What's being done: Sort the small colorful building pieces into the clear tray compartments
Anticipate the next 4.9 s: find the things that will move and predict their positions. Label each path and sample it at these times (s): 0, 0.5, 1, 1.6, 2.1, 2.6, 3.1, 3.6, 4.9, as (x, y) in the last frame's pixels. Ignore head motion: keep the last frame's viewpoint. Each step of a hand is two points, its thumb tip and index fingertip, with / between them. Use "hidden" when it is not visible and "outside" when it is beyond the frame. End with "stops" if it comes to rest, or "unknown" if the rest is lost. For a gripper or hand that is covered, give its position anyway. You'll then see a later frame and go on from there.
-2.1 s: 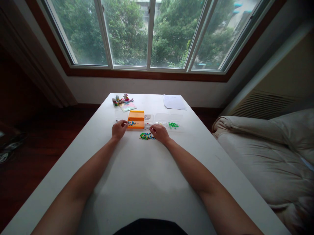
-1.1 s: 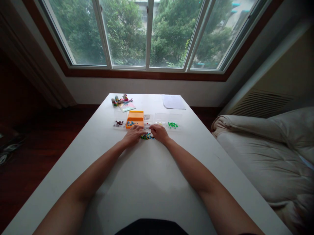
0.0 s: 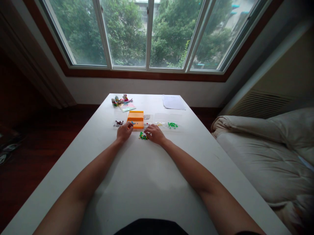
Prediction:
small green building piece: hidden hidden hidden (145, 132) (145, 132) (173, 121) hidden hidden hidden
left hand: (132, 127)/(133, 125) (132, 127)/(134, 124) (137, 131)/(139, 131) (137, 132)/(139, 132) (137, 133)/(139, 132) (138, 133)/(140, 133) (134, 131)/(136, 131) stops
right hand: (146, 133)/(144, 134) (143, 136)/(141, 136) (144, 136)/(142, 136) (145, 135)/(144, 136) (146, 134)/(145, 136) (172, 119)/(171, 120) (143, 135)/(143, 136) (140, 138)/(141, 138) (142, 138)/(141, 138)

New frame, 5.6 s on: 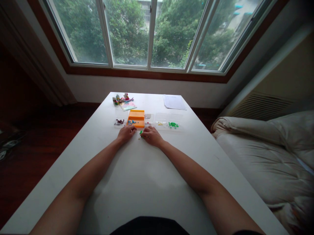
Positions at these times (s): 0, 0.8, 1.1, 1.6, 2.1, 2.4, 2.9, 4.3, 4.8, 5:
small yellow building piece: hidden hidden hidden hidden (140, 136) (145, 129) (159, 121) hidden hidden hidden
small brown building piece: hidden hidden hidden hidden hidden hidden hidden (144, 136) (129, 123) (124, 121)
left hand: (135, 130)/(136, 131) (136, 130)/(136, 131) (136, 130)/(136, 131) (136, 130)/(136, 131) (136, 130)/(137, 131) (136, 130)/(137, 131) (138, 132)/(139, 132) (143, 138)/(144, 138) (129, 125)/(129, 123) (124, 123)/(125, 120)
right hand: (144, 136)/(141, 136) (143, 137)/(141, 137) (143, 138)/(141, 137) (142, 138)/(140, 138) (140, 138)/(141, 139) (146, 130)/(144, 131) (160, 122)/(158, 121) (153, 128)/(151, 129) stops

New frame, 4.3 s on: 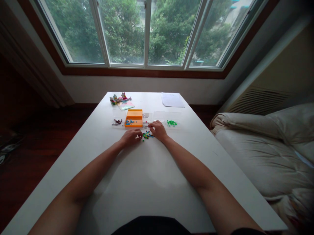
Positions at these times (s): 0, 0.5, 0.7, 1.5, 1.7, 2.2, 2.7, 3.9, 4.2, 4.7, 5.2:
small brown building piece: (142, 135) (126, 122) (121, 121) hidden hidden hidden hidden hidden hidden hidden hidden
left hand: (141, 137)/(141, 137) (126, 125)/(127, 123) (122, 123)/(122, 120) (131, 128)/(133, 127) (131, 128)/(133, 127) (132, 129)/(134, 129) (132, 130)/(134, 130) (137, 134)/(140, 132) (139, 136)/(141, 134) (140, 134)/(140, 134) (141, 131)/(141, 131)
right hand: (151, 127)/(148, 128) (151, 127)/(148, 128) (151, 127)/(148, 128) (147, 131)/(145, 131) (141, 136)/(140, 135) (138, 141)/(138, 141) (137, 140)/(137, 141) (154, 124)/(151, 124) (151, 126)/(148, 127) (150, 127)/(147, 128) (143, 132)/(142, 132)

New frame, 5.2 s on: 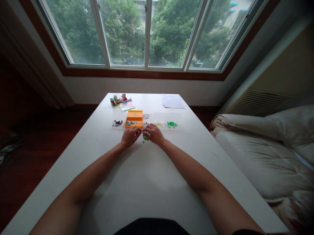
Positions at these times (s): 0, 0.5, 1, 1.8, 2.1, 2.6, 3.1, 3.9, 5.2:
small yellow building piece: (142, 131) (156, 122) hidden hidden hidden hidden hidden hidden hidden
small brown building piece: hidden hidden hidden (143, 136) (137, 130) (120, 120) hidden hidden hidden
left hand: (141, 132)/(141, 132) (142, 136)/(142, 135) (142, 138)/(145, 136) (141, 137)/(143, 137) (137, 131)/(138, 131) (122, 123)/(121, 120) (134, 131)/(135, 130) (135, 133)/(137, 131) (135, 133)/(137, 132)
right hand: (143, 134)/(143, 133) (156, 122)/(156, 123) (150, 128)/(150, 129) (150, 128)/(150, 129) (150, 128)/(150, 130) (150, 128)/(150, 130) (150, 131)/(147, 131) (149, 131)/(146, 132) (147, 134)/(144, 133)

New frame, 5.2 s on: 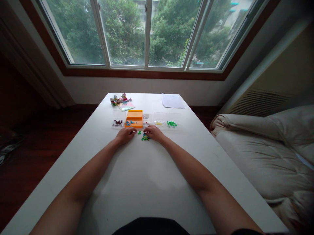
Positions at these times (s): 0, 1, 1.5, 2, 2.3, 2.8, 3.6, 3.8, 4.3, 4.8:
small brown building piece: hidden hidden hidden (138, 138) (138, 138) (137, 136) (117, 120) hidden hidden hidden
small green building piece: hidden hidden hidden hidden hidden hidden hidden hidden (148, 130) (152, 124)
left hand: (135, 133)/(137, 132) (135, 133)/(137, 132) (135, 133)/(137, 132) (135, 133)/(137, 133) (136, 135)/(137, 135) (137, 136)/(138, 136) (120, 123)/(119, 119) (123, 123)/(123, 120) (133, 130)/(135, 129) (138, 136)/(141, 134)
right hand: (147, 134)/(144, 133) (147, 131)/(145, 131) (147, 131)/(145, 131) (140, 135)/(138, 135) (147, 129)/(144, 129) (149, 128)/(147, 128) (146, 132)/(144, 131) (143, 136)/(140, 134) (149, 131)/(148, 131) (153, 126)/(151, 126)

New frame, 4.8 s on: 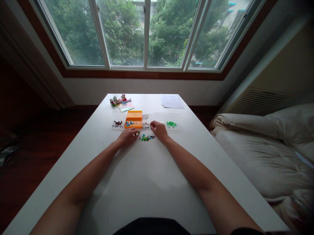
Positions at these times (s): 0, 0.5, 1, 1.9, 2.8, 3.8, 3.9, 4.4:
small green building piece: (151, 125) (172, 117) hidden hidden hidden hidden hidden hidden
small green building piece: hidden (138, 134) (136, 132) (141, 130) (170, 120) hidden hidden hidden
small blue building piece: hidden hidden hidden hidden (140, 137) (132, 125) hidden hidden
left hand: (137, 136)/(140, 134) (137, 135)/(139, 135) (136, 133)/(137, 133) (141, 131)/(140, 131) (140, 138)/(141, 138) (131, 128)/(134, 126) (136, 132)/(141, 130) (139, 136)/(143, 134)
right hand: (152, 126)/(151, 126) (173, 118)/(171, 117) (154, 124)/(152, 124) (143, 132)/(142, 132) (169, 119)/(168, 119) (153, 128)/(152, 129) stops

